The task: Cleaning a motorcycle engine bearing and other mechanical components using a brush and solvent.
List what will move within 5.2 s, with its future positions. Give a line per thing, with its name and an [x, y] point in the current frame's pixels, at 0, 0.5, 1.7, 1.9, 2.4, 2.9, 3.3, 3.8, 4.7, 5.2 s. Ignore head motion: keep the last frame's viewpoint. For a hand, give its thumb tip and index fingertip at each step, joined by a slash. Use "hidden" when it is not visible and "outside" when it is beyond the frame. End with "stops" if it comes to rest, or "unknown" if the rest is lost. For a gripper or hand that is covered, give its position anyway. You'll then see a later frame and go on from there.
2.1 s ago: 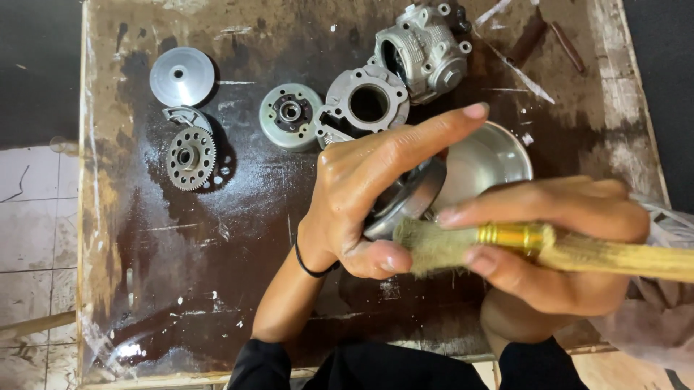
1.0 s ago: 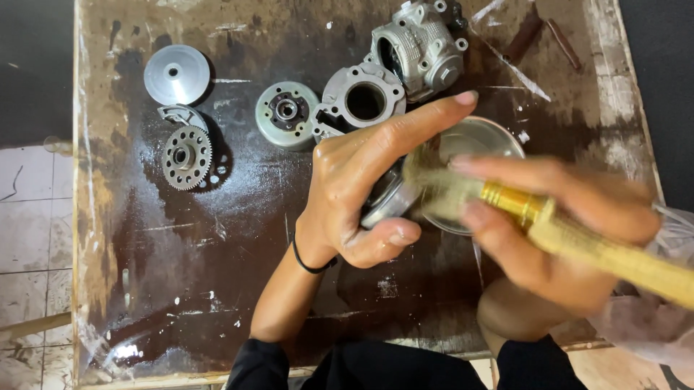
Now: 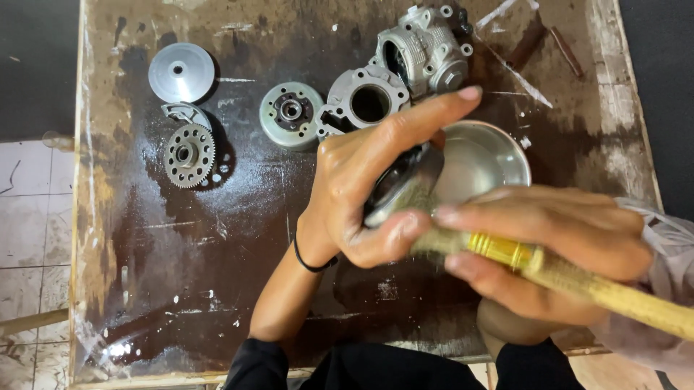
steel ball bearing: [403, 184] [389, 178] [395, 182] [402, 186] [403, 186] [391, 186] [383, 193] [393, 191] [400, 197] [407, 201]
wooden-handled paintbrush: [539, 263] [544, 229] [550, 225] [551, 245] [540, 262] [557, 204] [549, 216] [557, 209] [579, 210] [579, 245]
left hand: [422, 199]/[444, 114] [414, 188]/[431, 103] [420, 189]/[441, 106] [419, 198]/[427, 114] [413, 199]/[417, 111] [404, 204]/[424, 110] [379, 214]/[433, 108] [396, 220]/[442, 110] [398, 232]/[441, 123] [409, 232]/[448, 132]
right hand: [466, 232]/[471, 201] [475, 207]/[487, 167] [475, 205]/[486, 161] [472, 227]/[476, 189] [470, 241]/[472, 203] [493, 190]/[492, 157] [490, 199]/[482, 170] [494, 200]/[492, 164] [510, 195]/[507, 164] [511, 242]/[502, 204]

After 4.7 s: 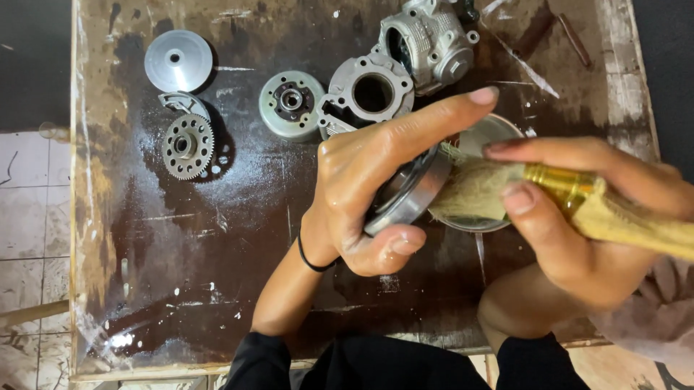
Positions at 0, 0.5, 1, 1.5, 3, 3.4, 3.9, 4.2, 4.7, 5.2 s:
steel ball bearing: [409, 191] [415, 195] [406, 184] [408, 189] [400, 180] [403, 187] [409, 189] [412, 186] [401, 183] [406, 200]
wooden-handled paintbrush: [592, 204] [592, 241] [601, 210] [605, 232] [575, 193] [583, 205] [572, 234] [560, 249] [556, 213] [567, 264]
left hand: [407, 227]/[451, 113] [418, 226]/[457, 123] [416, 219]/[450, 112] [425, 213]/[452, 108] [419, 215]/[418, 95] [416, 234]/[428, 99] [414, 254]/[441, 117] [413, 253]/[440, 112] [409, 234]/[444, 104] [409, 279]/[445, 126]
right hand: [520, 188]/[517, 157] [521, 237]/[511, 198] [538, 186]/[535, 151] [535, 214]/[532, 179] [511, 180]/[506, 151] [518, 181]/[515, 151] [500, 219]/[503, 181] [484, 237]/[481, 192] [489, 190]/[497, 150] [481, 241]/[486, 193]

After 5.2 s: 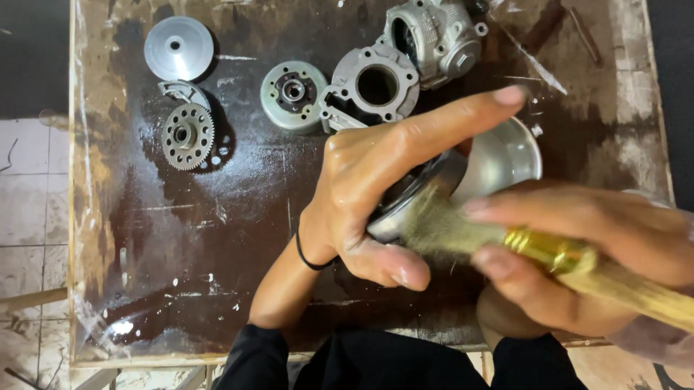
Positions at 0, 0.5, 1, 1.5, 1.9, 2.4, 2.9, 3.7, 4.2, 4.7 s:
steel ball bearing: [416, 195] [410, 200] [422, 189] [416, 176] [421, 171] [412, 172] [424, 173] [421, 173] [421, 180] [423, 199]
wooden-handled paintbrush: [583, 266] [593, 238] [565, 273] [571, 246] [545, 278] [569, 236] [541, 276] [578, 243] [590, 232] [603, 265]
left hand: [418, 278]/[460, 118] [411, 278]/[436, 125] [415, 262]/[462, 115] [423, 237]/[456, 102] [421, 231]/[461, 84] [417, 227]/[457, 94] [422, 226]/[463, 95] [429, 238]/[460, 104] [408, 265]/[454, 94] [414, 282]/[449, 127]
right hand: [491, 239]/[499, 190] [518, 214]/[521, 169] [504, 233]/[505, 180] [497, 229]/[506, 164] [461, 255]/[470, 193] [489, 224]/[502, 161] [474, 236]/[484, 178] [489, 221]/[501, 163] [507, 218]/[513, 173] [525, 238]/[525, 193]

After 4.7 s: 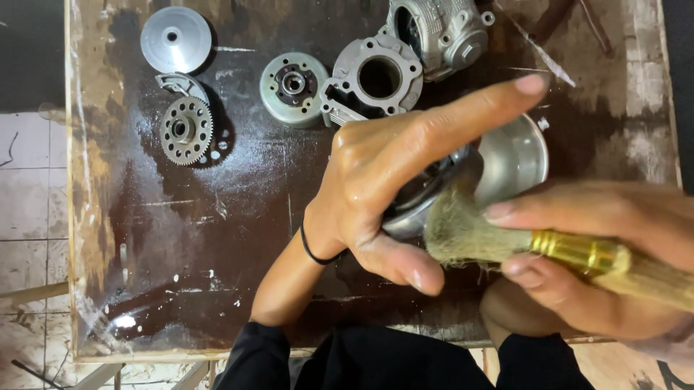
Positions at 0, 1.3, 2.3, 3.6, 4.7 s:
steel ball bearing: [427, 195] [423, 197] [409, 190] [404, 180] [380, 140]
wooden-handled paintbrush: [616, 264] [613, 257] [600, 267] [584, 223] [499, 226]
left hand: [417, 280]/[456, 119] [411, 278]/[448, 120] [395, 267]/[434, 116] [326, 237]/[453, 71] [296, 109]/[403, 83]
right hand: [533, 235]/[534, 188] [534, 228]/[529, 185] [521, 225]/[522, 178] [502, 202]/[513, 153] [438, 227]/[436, 186]

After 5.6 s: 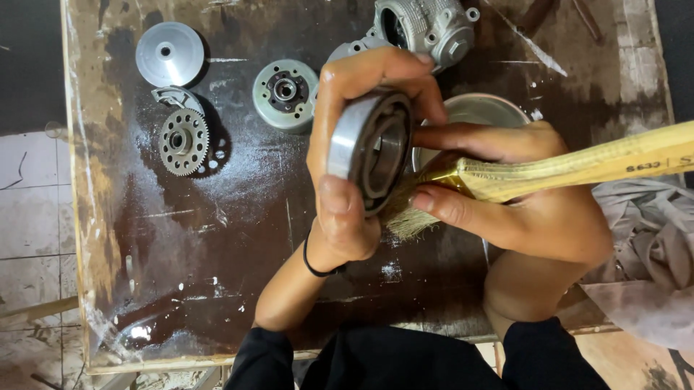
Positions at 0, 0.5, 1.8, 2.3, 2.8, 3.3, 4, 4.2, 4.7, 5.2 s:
steel ball bearing: [371, 149] [396, 136] [331, 100] [360, 155] [379, 158] [377, 152] [400, 172] [396, 179] [396, 189] [394, 198]
wooden-handled paintbrush: [488, 180] [511, 176] [563, 187] [558, 212] [553, 239] [556, 200] [611, 185] [613, 231] [583, 232] [589, 234]
left hand: [331, 185]/[406, 75] [335, 155]/[417, 71] [244, 73]/[373, 68] [288, 139]/[406, 108] [313, 159]/[418, 108] [306, 141]/[416, 107] [460, 247]/[434, 119] [453, 239]/[428, 130] [449, 250]/[429, 141] [446, 254]/[428, 151]
right hand: [426, 208]/[419, 141] [448, 190]/[441, 124] [495, 177]/[490, 127] [479, 208]/[489, 164] [503, 177]/[515, 135] [455, 202]/[463, 156] [537, 170]/[542, 124] [521, 215]/[521, 168] [503, 228]/[503, 182] [502, 221]/[500, 179]

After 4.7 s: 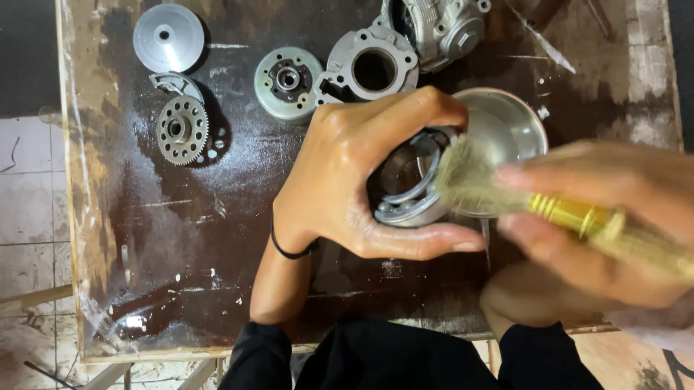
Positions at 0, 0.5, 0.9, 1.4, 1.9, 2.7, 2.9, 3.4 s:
steel ball bearing: [414, 178] [412, 188] [288, 99] [210, 129] [223, 114] [232, 111] stops
wooden-handled paintbrush: [609, 229] [615, 231] [639, 152] [669, 171] outside [568, 139] [521, 129] [496, 125]
aluminium engine cylinder block: [367, 71] [367, 71] [367, 71] [367, 71] [367, 71] [385, 79] [381, 89] [377, 154]
left hand: [465, 245]/[448, 129] [462, 249]/[446, 139] [332, 120]/[297, 70] [243, 135]/[209, 118] [250, 120]/[218, 89] [366, 138]/[381, 76] [355, 122]/[375, 87] [355, 182]/[371, 141]
right hand: [519, 223]/[525, 174] [519, 215]/[521, 171] [608, 171]/[630, 126] [601, 169]/[623, 131] [637, 174]/[653, 127] [506, 135]/[512, 98] [473, 135]/[474, 117] [456, 136]/[463, 121]

